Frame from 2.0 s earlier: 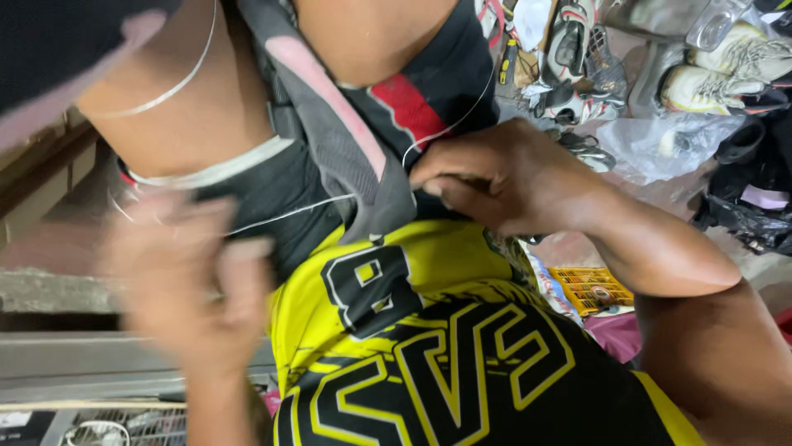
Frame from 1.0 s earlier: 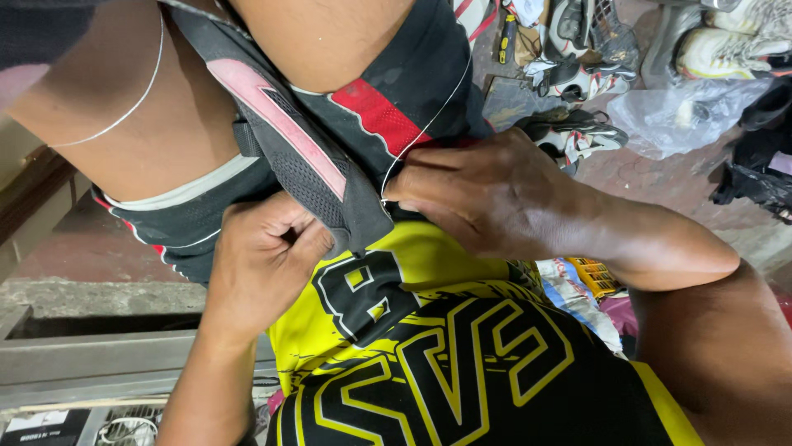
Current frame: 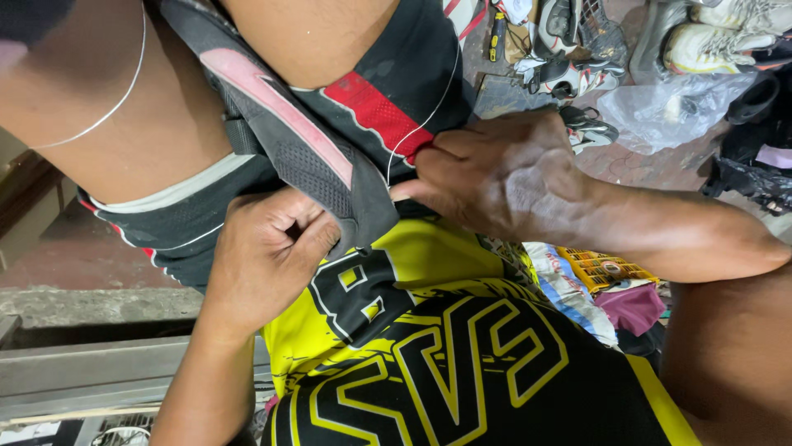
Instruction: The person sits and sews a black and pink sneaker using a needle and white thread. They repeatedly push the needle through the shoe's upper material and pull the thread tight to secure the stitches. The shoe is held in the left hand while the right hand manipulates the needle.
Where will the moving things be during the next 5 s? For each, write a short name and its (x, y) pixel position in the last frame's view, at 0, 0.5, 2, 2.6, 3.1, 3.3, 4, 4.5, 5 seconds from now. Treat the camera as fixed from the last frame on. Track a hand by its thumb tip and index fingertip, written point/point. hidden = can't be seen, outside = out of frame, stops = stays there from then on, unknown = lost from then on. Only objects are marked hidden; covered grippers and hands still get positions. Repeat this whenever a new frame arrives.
black and pink sneaker: (287, 130) (284, 128) (273, 116) (251, 114) (250, 116) (247, 119) (269, 129) stops
sewing needle with handle: hidden (396, 188) hidden hidden hidden hidden (428, 192) (409, 189) (375, 159)
white thread: (396, 151) (403, 161) (377, 211) (365, 219) (367, 205) (374, 203) (355, 176) (359, 195) (372, 200)
left hand: (332, 222)/(316, 232) (380, 213)/(355, 190) (361, 212)/(355, 206) (418, 242)/(358, 143) (434, 256)/(339, 133) (429, 251)/(332, 131) (263, 241)/(243, 271) (266, 229)/(250, 216) (290, 212)/(268, 255)
right hand: (398, 199)/(449, 178) (420, 200)/(416, 173) (402, 263)/(396, 205) (391, 225)/(399, 215) (506, 36)/(495, 23) (511, 112)/(489, 97) (391, 257)/(386, 143) (383, 247)/(382, 113) (381, 243)/(346, 137)

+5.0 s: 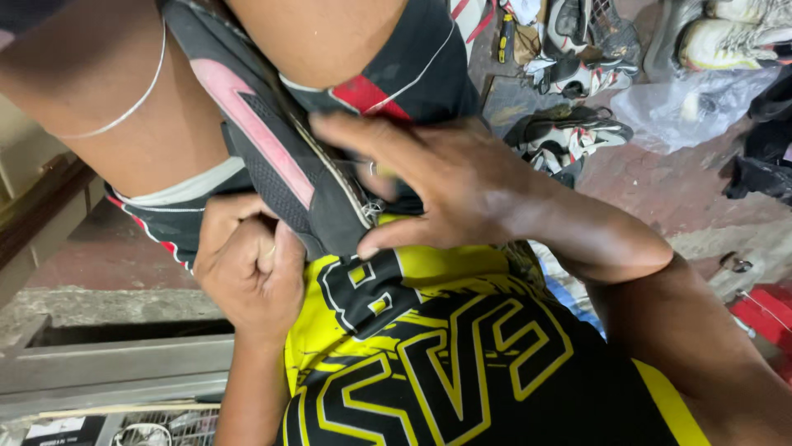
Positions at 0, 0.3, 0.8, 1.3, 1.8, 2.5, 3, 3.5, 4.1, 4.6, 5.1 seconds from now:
black and pink sneaker: (275, 136) (272, 142) (283, 152) (293, 162) (259, 157) (256, 150) (262, 151) (266, 151) (292, 143) (294, 146) (309, 151)
sewing needle with handle: (374, 168) (415, 194) (412, 154) (413, 161) (414, 184) hidden hidden hidden hidden hidden hidden
white thread: (371, 208) (370, 211) (378, 224) (368, 220) (349, 237) (394, 179) (407, 166) (407, 166) (407, 166) (407, 166) (257, 256)
left hand: (293, 221)/(272, 263) (286, 235)/(276, 241) (326, 239)/(287, 263) (355, 259)/(330, 238) (322, 255)/(314, 239) (334, 253)/(292, 190) (330, 253)/(293, 189) (337, 252)/(305, 194) (368, 226)/(334, 185) (362, 237)/(324, 196) (241, 261)/(220, 254)
right hand: (380, 250)/(345, 148) (397, 217)/(414, 210) (400, 175)/(411, 200) (393, 180)/(401, 205) (393, 199)/(399, 207) (402, 225)/(367, 213) (384, 235)/(343, 220) (399, 242)/(351, 210) (415, 210)/(369, 189) (403, 228)/(385, 209) (411, 196)/(397, 186)

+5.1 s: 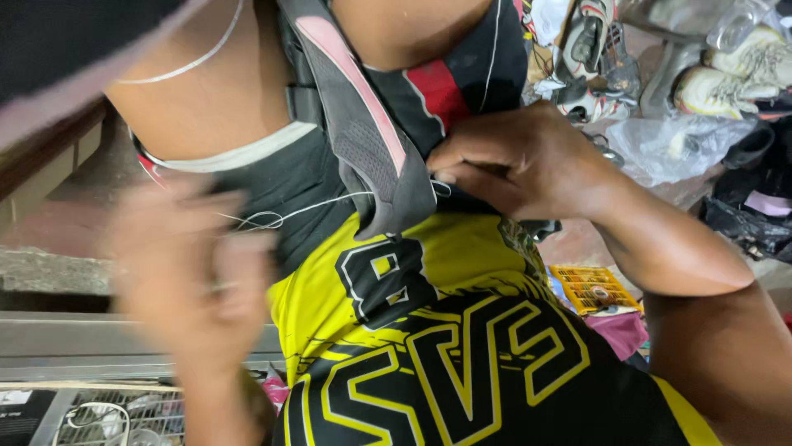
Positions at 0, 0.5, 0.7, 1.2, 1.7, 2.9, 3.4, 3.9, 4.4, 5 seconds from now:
black and pink sneaker: (353, 118) (357, 105) (336, 115) (341, 111) (329, 112) (326, 89) (337, 77) (330, 83) (333, 97) (329, 95)
sewing needle with handle: hidden hidden hidden hidden (447, 174) (432, 189) (447, 186) (463, 182) (480, 179) (438, 164)
white thread: (303, 211) (345, 209) (471, 98) (472, 106) (455, 139) (389, 177) (436, 188) (428, 171) (413, 171) (410, 167)
left hand: (270, 220)/(248, 210) (277, 205)/(298, 206) (343, 190)/(352, 182) (351, 198)/(351, 200) (355, 198)/(355, 201) (344, 199)/(352, 153) (457, 243)/(417, 110) (462, 244)/(404, 99) (303, 214)/(284, 240) (305, 212)/(284, 218)
right hand: (448, 179)/(437, 166) (464, 174)/(436, 167) (462, 185)/(430, 166) (445, 206)/(457, 167) (443, 189)/(492, 155) (440, 218)/(442, 218) (431, 179)/(432, 165) (483, 196)/(466, 167) (433, 242)/(442, 139) (395, 219)/(399, 109)

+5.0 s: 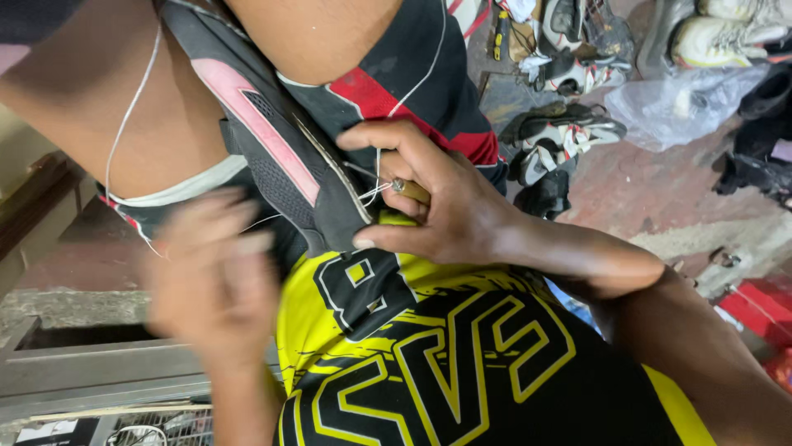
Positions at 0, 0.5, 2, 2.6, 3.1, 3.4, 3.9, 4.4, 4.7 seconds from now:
black and pink sneaker: (272, 139) (284, 132) (299, 149) (273, 131) (285, 150) (278, 139) (281, 139) (288, 144) (282, 136)
sewing needle with handle: (397, 186) hidden (396, 121) hidden hidden hidden hidden hidden hidden
white thread: (374, 190) (374, 195) (380, 194) (389, 179) (408, 124) stops
left hand: (281, 244)/(260, 252) (296, 218)/(280, 262) (320, 223)/(294, 253) (344, 226)/(321, 201) (325, 255)/(296, 198) (331, 249)/(309, 198) (335, 251)/(308, 196) (354, 239)/(332, 196) (360, 224)/(336, 185)
right hand: (362, 245)/(350, 137) (380, 256)/(358, 153) (363, 123)/(396, 148) (473, 132)/(438, 159) (415, 233)/(377, 217) (397, 221)/(357, 205) (406, 223)/(357, 201) (430, 231)/(379, 188) (416, 206)/(373, 184)

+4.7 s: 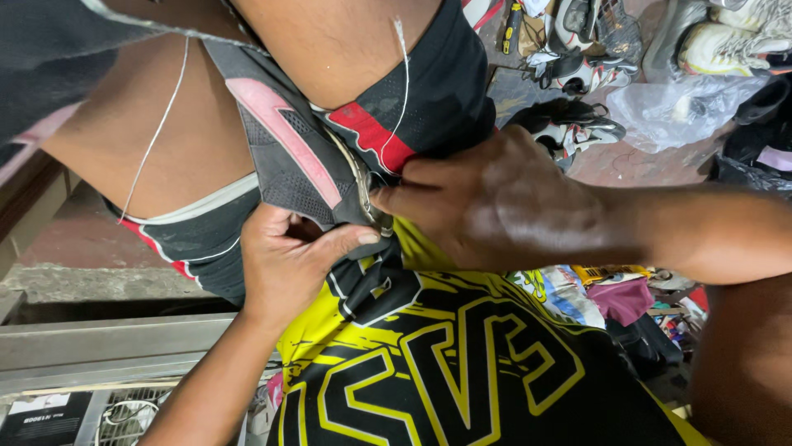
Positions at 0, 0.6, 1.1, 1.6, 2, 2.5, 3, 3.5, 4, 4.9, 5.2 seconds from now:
black and pink sneaker: (295, 149) (295, 162) (321, 155) (306, 154) (300, 154) (302, 155) (302, 144) (302, 144) (289, 137) (283, 125) (283, 125)
sewing needle with handle: hidden hidden hidden hidden hidden (391, 205) (446, 191) (446, 202) (446, 216) (466, 203) (473, 198)
white thread: (386, 149) (392, 144) (335, 239) (410, 131) (396, 133) (404, 136) (406, 199) (405, 229) (406, 234) (401, 201) (380, 192)
left hand: (369, 233)/(345, 195) (279, 263)/(271, 263) (319, 247)/(297, 241) (300, 225)/(320, 223) (325, 230)/(317, 250) (334, 234)/(328, 242) (295, 242)/(270, 231) (348, 248)/(349, 225) (420, 247)/(367, 163) (394, 246)/(337, 184) (286, 243)/(274, 251)
right hand: (426, 218)/(384, 196) (417, 216)/(396, 207) (425, 192)/(407, 187) (431, 202)/(400, 194) (425, 230)/(400, 197) (406, 219)/(445, 188) (433, 215)/(499, 184) (448, 314)/(453, 290) (422, 253)/(423, 229) (452, 233)/(418, 184) (444, 259)/(423, 147)

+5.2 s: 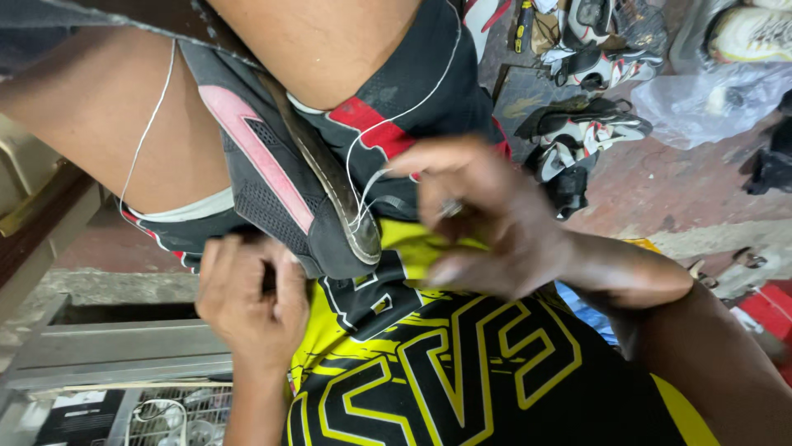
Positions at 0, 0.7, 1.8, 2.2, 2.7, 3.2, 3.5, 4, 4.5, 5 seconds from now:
black and pink sneaker: (275, 164) (287, 160) (304, 180) (326, 201) (301, 177) (289, 169) (279, 170) (287, 143) (287, 158) (289, 162)
sewing needle with handle: (450, 208) hidden hidden (410, 177) (443, 171) (481, 165) (482, 182) (442, 183) hidden hidden
white thread: (359, 204) (374, 207) (427, 111) (455, 123) (432, 117) (383, 216) (400, 225) (421, 200) (401, 170) (400, 164)
left hand: (281, 251)/(270, 259) (299, 248)/(286, 249) (328, 253)/(315, 267) (339, 266)/(312, 296) (365, 244)/(323, 201) (292, 273)/(231, 173) (262, 308)/(196, 184) (286, 285)/(245, 190) (308, 254)/(283, 194) (318, 244)/(305, 192)
right hand: (422, 269)/(401, 159) (393, 278)/(376, 132) (374, 209)/(399, 222) (373, 193)/(396, 212) (361, 183)/(369, 203) (442, 175)/(442, 186) (437, 209)/(449, 202) (391, 236)/(417, 196) (462, 178)/(448, 166) (399, 228)/(352, 217)

